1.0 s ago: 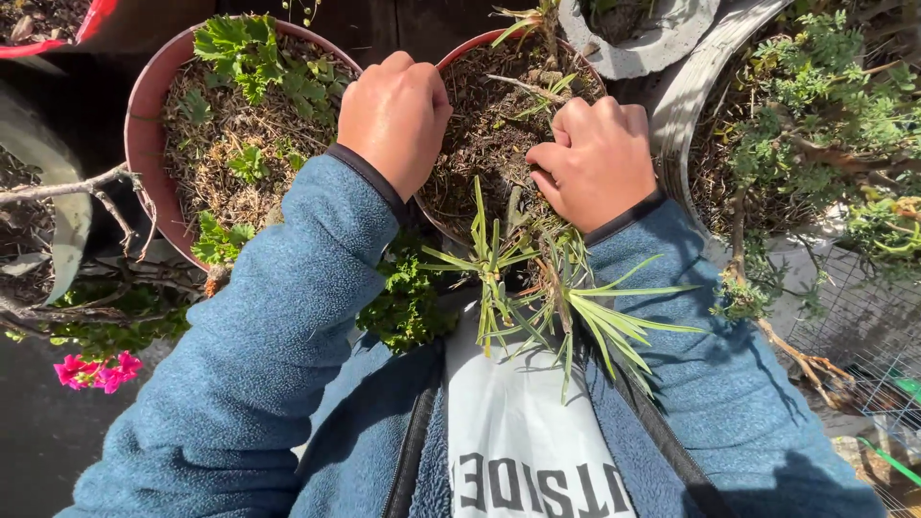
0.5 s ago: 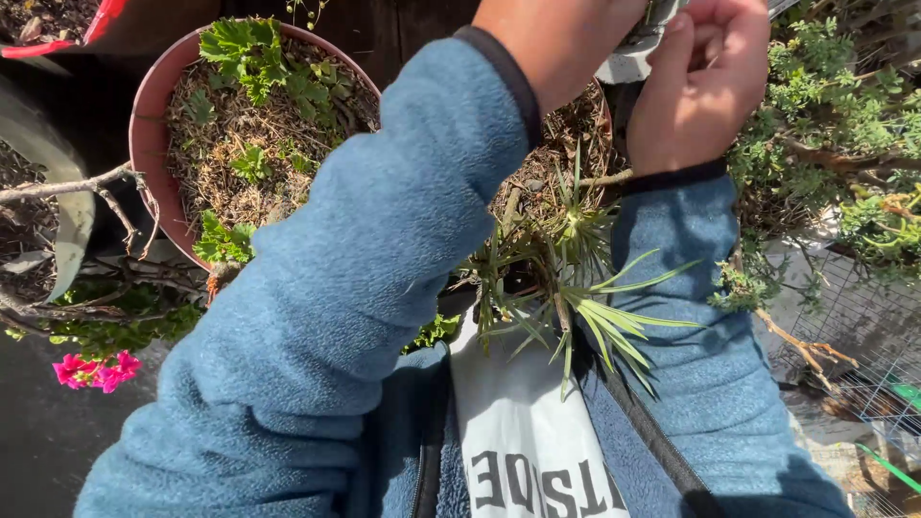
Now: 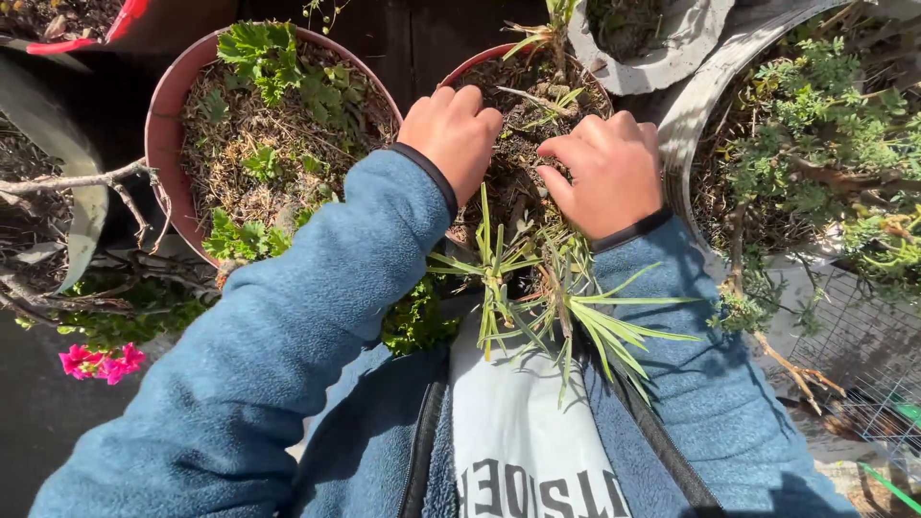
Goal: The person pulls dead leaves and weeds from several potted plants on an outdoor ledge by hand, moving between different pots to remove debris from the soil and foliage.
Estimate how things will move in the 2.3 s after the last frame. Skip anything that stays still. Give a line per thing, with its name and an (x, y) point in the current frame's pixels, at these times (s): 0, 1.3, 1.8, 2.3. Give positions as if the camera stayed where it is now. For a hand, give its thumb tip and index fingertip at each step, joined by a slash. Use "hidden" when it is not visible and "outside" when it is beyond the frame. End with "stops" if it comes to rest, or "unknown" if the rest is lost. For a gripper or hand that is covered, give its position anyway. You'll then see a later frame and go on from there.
left hand: (479, 144)/(479, 135) (500, 152)/(500, 148) (528, 84)/(520, 77) unknown
right hand: (542, 167)/(549, 154) (553, 142)/(566, 148) (650, 66)/(679, 23) (627, 153)/(625, 139)

